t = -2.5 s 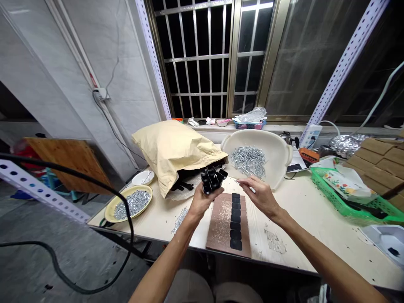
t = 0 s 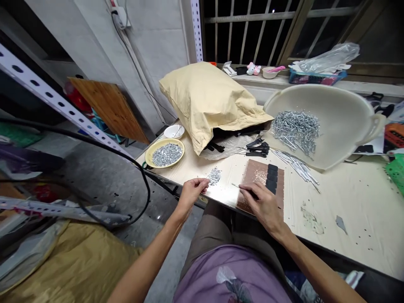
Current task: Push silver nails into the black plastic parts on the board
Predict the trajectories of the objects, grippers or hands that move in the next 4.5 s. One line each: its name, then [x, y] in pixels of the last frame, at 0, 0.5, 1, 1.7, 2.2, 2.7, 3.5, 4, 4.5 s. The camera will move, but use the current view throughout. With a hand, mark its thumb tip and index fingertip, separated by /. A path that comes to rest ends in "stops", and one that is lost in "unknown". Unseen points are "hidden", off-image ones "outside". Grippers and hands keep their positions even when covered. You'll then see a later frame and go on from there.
silver nail: [236, 186] [231, 184] [235, 184] [251, 189] [276, 190] [276, 189] [281, 169] [277, 185] [280, 174]
left hand: [209, 181]/[210, 182] [228, 183]/[228, 183] [232, 182]/[231, 182] [249, 186]/[248, 187] [276, 187]/[271, 191] [277, 186]/[271, 192] [267, 184]/[270, 175] [267, 182]/[269, 173] [264, 182]/[268, 173]
right hand: [244, 191]/[239, 188] [240, 189]/[235, 186] [242, 188]/[239, 186] [259, 194]/[255, 192] [282, 195]/[278, 194] [284, 194]/[279, 194] [288, 169]/[285, 172] [287, 185]/[283, 190] [288, 176]/[283, 183]

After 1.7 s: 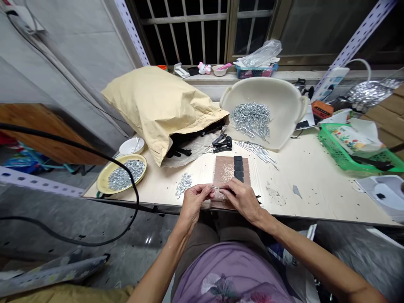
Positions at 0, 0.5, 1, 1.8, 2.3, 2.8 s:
silver nail: [216, 189] [239, 182] [240, 181] [244, 160] [242, 176] [243, 165]
left hand: [213, 187]/[214, 187] [237, 180]/[236, 184] [239, 178]/[237, 185] [234, 177]/[236, 168] stops
right hand: [223, 191]/[221, 190] [245, 185]/[242, 185] [247, 184]/[244, 185] [248, 159]/[248, 161] [250, 173]/[248, 179] [249, 165]/[248, 172]

